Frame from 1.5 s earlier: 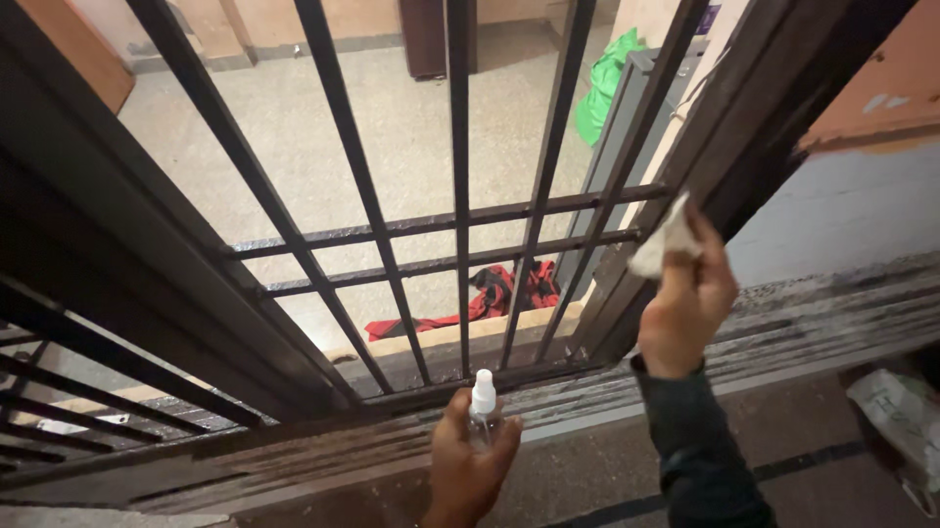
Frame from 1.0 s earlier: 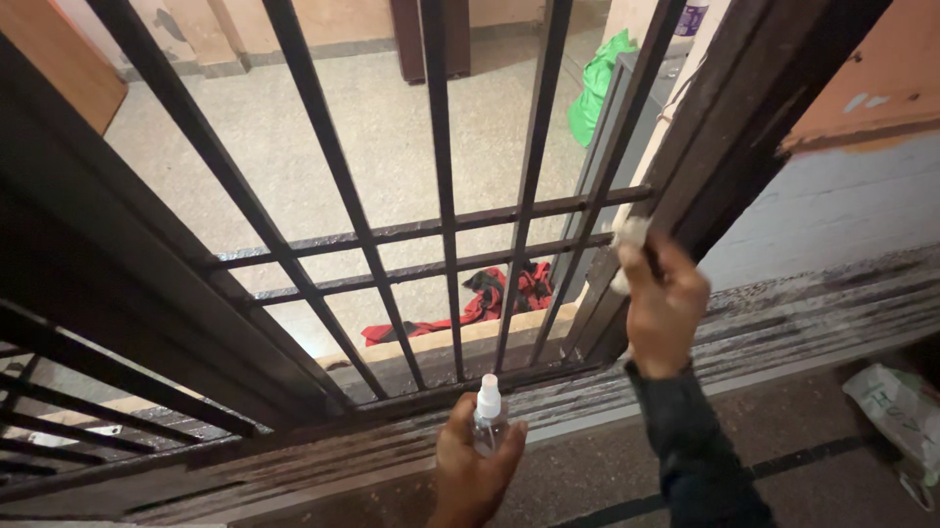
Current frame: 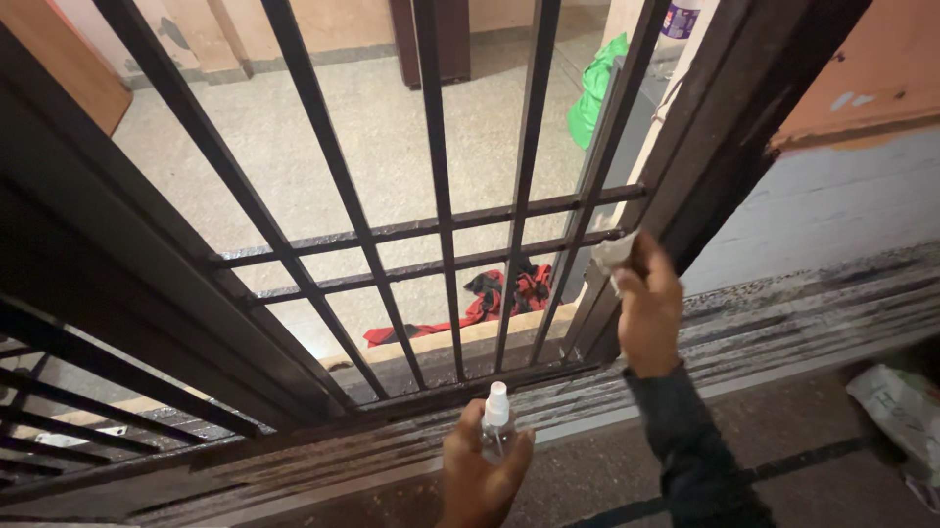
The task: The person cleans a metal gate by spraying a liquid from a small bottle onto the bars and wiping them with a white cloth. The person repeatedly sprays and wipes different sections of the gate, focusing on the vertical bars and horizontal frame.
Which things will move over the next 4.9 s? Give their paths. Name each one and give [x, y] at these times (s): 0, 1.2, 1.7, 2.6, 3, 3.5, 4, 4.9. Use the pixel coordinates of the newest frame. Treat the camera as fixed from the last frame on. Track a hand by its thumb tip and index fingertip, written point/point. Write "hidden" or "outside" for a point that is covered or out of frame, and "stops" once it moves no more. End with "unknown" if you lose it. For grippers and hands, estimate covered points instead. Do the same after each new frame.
white cloth: [614, 254] [603, 269] [599, 253] [567, 344] [570, 339] [629, 203] [645, 173] [613, 221]
right hand: [618, 266]/[625, 230] [602, 271]/[593, 257] [605, 229]/[613, 257] [563, 345]/[561, 345] [569, 341]/[564, 327] [629, 195]/[634, 195] [653, 157]/[648, 169] [622, 186]/[624, 198]

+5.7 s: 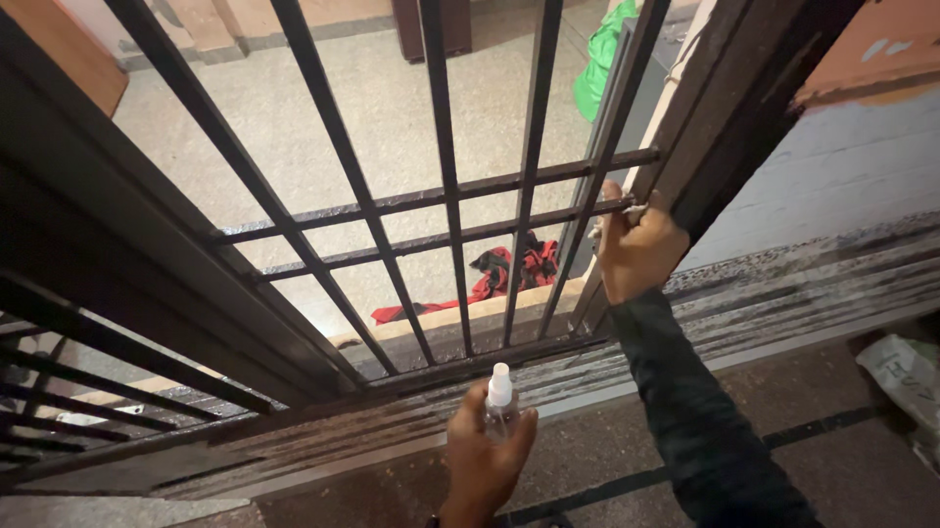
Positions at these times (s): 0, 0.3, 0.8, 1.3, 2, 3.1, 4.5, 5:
small clear spray bottle with white nozzle: [499, 409] [500, 408] [504, 406] [511, 403] [509, 402] [494, 399] [495, 397] [447, 340]
white cloth: [614, 219] [608, 243] [574, 312] [571, 324] [584, 301] [582, 336] [567, 322] [562, 331]
left hand: [532, 412]/[506, 387] [532, 411]/[507, 386] [535, 411]/[512, 388] [543, 407]/[524, 390] [541, 408]/[520, 390] [525, 402]/[505, 394] [526, 403]/[505, 391] [476, 330]/[446, 317]
right hand: [610, 187]/[619, 209] [610, 213]/[605, 223] [568, 312]/[573, 307] [571, 324]/[570, 318] [588, 295]/[587, 289] [579, 333]/[586, 326] [563, 334]/[566, 320] [560, 334]/[562, 324]

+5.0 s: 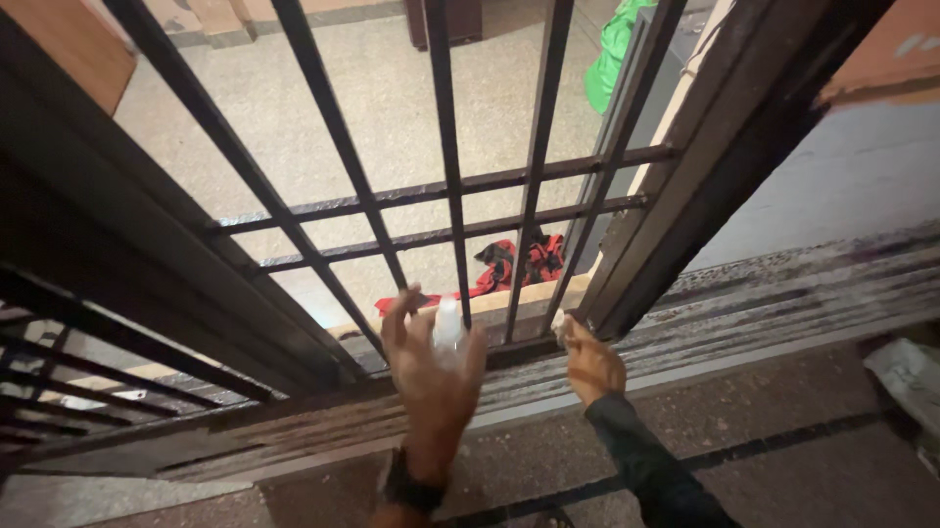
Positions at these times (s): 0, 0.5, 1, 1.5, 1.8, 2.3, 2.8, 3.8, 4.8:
small clear spray bottle with white nozzle: [448, 337] [503, 275] [500, 279] [499, 279] [500, 278] [500, 279] [501, 277] [542, 390] [606, 373]
white cloth: [566, 329] [568, 353] [575, 357] [575, 365] [585, 346] [563, 337] [572, 332] [504, 348] [463, 382]
left hand: [477, 328]/[447, 314] [525, 274]/[502, 249] [518, 266]/[498, 256] [519, 266]/[496, 256] [520, 265]/[496, 255] [520, 265]/[497, 254] [520, 265]/[495, 257] [548, 397]/[510, 351] [474, 416]/[472, 392]
right hand: [564, 332]/[566, 321] [575, 340]/[563, 342] [587, 348]/[564, 339] [582, 364]/[575, 347] [590, 347]/[607, 328] [564, 344]/[562, 315] [568, 355]/[561, 324] [535, 410]/[528, 375] [607, 347]/[606, 299]

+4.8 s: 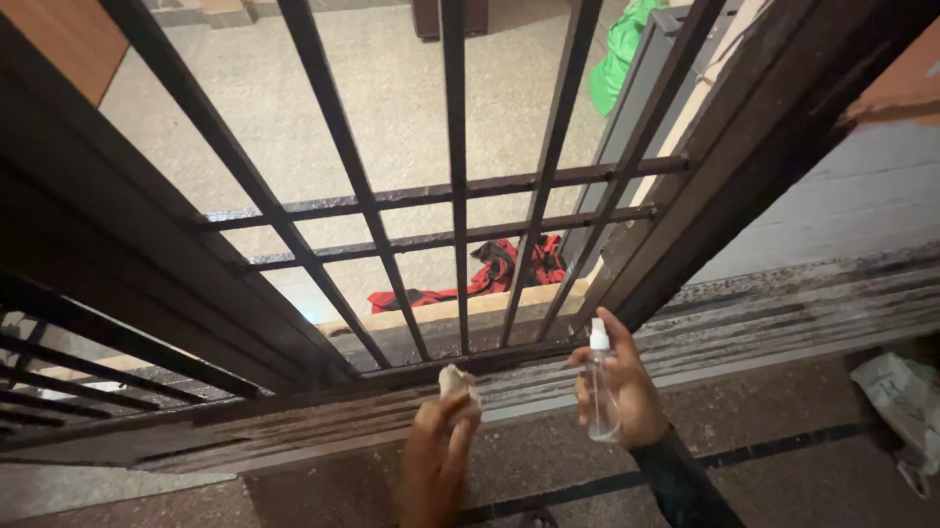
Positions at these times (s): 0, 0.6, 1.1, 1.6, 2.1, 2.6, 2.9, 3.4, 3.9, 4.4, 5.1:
small clear spray bottle with white nozzle: [602, 386] [583, 370] [578, 382] [576, 369] [572, 393] [556, 381] [557, 377] [557, 377] [526, 386] [583, 331] [629, 275]
white cloth: [457, 389] [471, 396] [472, 399] [477, 400] [475, 398] [470, 398] [469, 396] [467, 397] [467, 400] [469, 395] [477, 390]
left hand: [467, 424]/[465, 399] [477, 424]/[479, 403] [478, 431]/[481, 409] [482, 430]/[487, 412] [482, 428]/[485, 410] [476, 429]/[480, 412] [470, 427]/[475, 409] [470, 429]/[474, 410] [470, 430]/[473, 411] [474, 425]/[477, 407] [479, 420]/[485, 402]
right hand: [604, 359]/[605, 309] [573, 368]/[579, 325] [563, 366]/[575, 333] [567, 366]/[569, 325] [566, 366]/[574, 344] [557, 353]/[551, 355] [542, 372]/[562, 339] [543, 371]/[560, 340] [518, 377]/[524, 345] [562, 320]/[592, 287] [603, 264]/[637, 205]

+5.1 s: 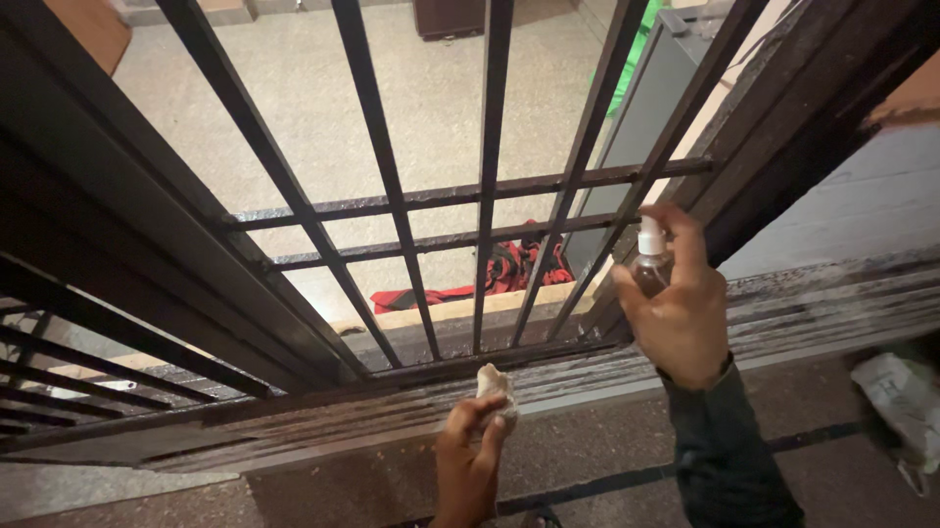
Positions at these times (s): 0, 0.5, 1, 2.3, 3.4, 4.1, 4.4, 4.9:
small clear spray bottle with white nozzle: [652, 274] [667, 287] [645, 294] [649, 271] [628, 275] [650, 280] [632, 285] [618, 293]
white cloth: [495, 390] [495, 390] [467, 374] [478, 381] [483, 388] [468, 367] [458, 358] [458, 365]
left hand: [497, 420]/[503, 402] [498, 421]/[502, 403] [495, 412]/[472, 368] [494, 413]/[483, 378] [495, 419]/[491, 395] [492, 406]/[465, 361] [487, 399]/[455, 348] [487, 408]/[458, 359]
right hand: [624, 263]/[660, 204] [645, 255]/[669, 187] [614, 268]/[643, 207] [622, 262]/[671, 193] [606, 259]/[621, 197] [614, 270]/[644, 213] [595, 283]/[631, 222] [587, 287]/[610, 238]

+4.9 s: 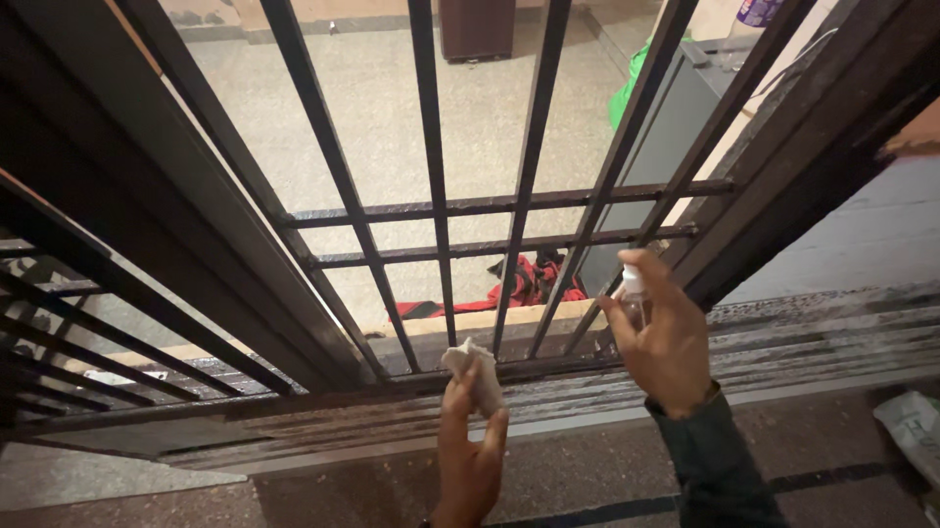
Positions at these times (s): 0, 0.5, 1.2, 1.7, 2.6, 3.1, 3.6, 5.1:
small clear spray bottle with white nozzle: [634, 305] [627, 321] [614, 330] [615, 340] [600, 361] [584, 378] [613, 377] [647, 337]
left hand: [501, 415]/[474, 365] [502, 415]/[476, 367] [499, 416]/[473, 367] [499, 419]/[476, 371] [502, 423]/[481, 377] stops
right hand: [604, 299]/[627, 251] [600, 319]/[623, 274] [587, 333]/[609, 288] [586, 340]/[609, 297] [577, 363]/[594, 320] [567, 384]/[574, 341] [601, 357]/[603, 315] [643, 307]/[633, 265]

